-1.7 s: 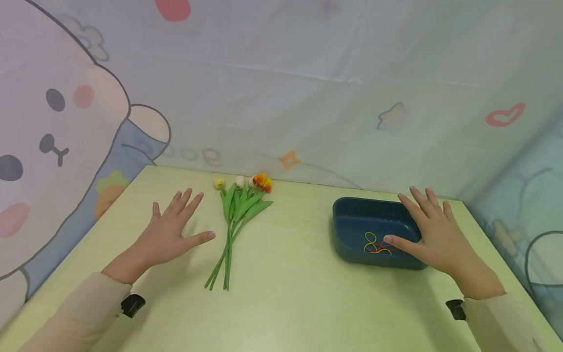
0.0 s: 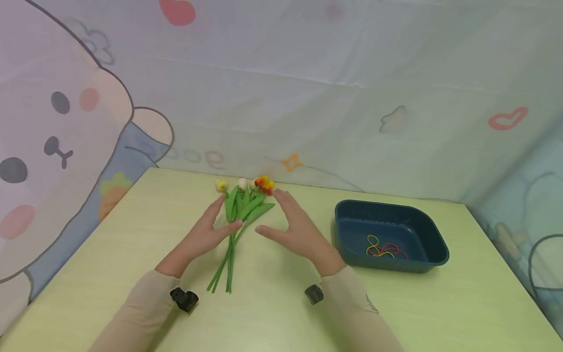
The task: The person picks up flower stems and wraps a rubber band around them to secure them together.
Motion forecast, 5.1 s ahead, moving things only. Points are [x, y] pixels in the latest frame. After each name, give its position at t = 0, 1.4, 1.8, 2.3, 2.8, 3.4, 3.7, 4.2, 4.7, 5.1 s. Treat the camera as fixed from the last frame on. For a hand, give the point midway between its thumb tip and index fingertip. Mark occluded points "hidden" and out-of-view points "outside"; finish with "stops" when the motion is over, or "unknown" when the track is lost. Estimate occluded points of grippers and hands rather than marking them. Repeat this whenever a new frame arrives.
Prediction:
bunch of artificial tulips: [236, 219] [236, 219] [236, 219] [237, 220] [238, 220] [239, 223] [242, 218] [245, 212] [246, 201] [243, 194]
left hand: [234, 205] [232, 215] [232, 221] [233, 229] [236, 233] [240, 237] [243, 235] [248, 230] [253, 221] [256, 215]
right hand: [264, 206] [240, 226] [238, 231] [240, 236] [238, 238] [237, 242] [239, 240] [243, 235] [253, 227] [253, 237]

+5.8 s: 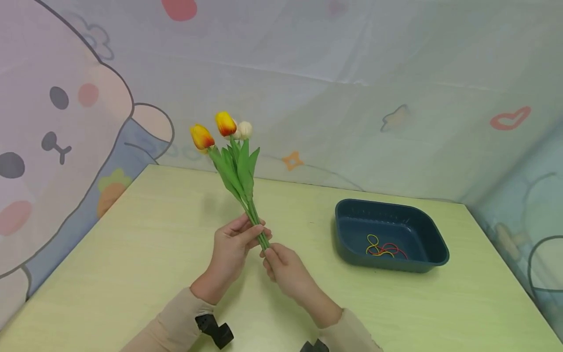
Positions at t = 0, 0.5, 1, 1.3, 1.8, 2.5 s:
bunch of artificial tulips: [245, 194] [245, 197] [240, 202] [242, 205] [242, 208] [232, 200]
right hand: [262, 250] [268, 253] [270, 257] [275, 258] [280, 261] [341, 213]

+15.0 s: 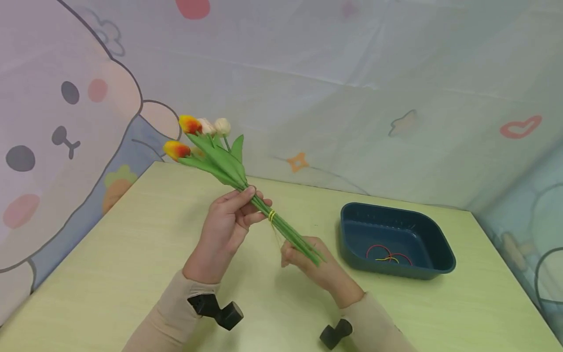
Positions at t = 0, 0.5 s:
bunch of artificial tulips: [238, 178] [255, 186]
yellow rubber band: [273, 219] [286, 232]
left hand: [256, 191] [269, 205]
right hand: [278, 253] [314, 216]

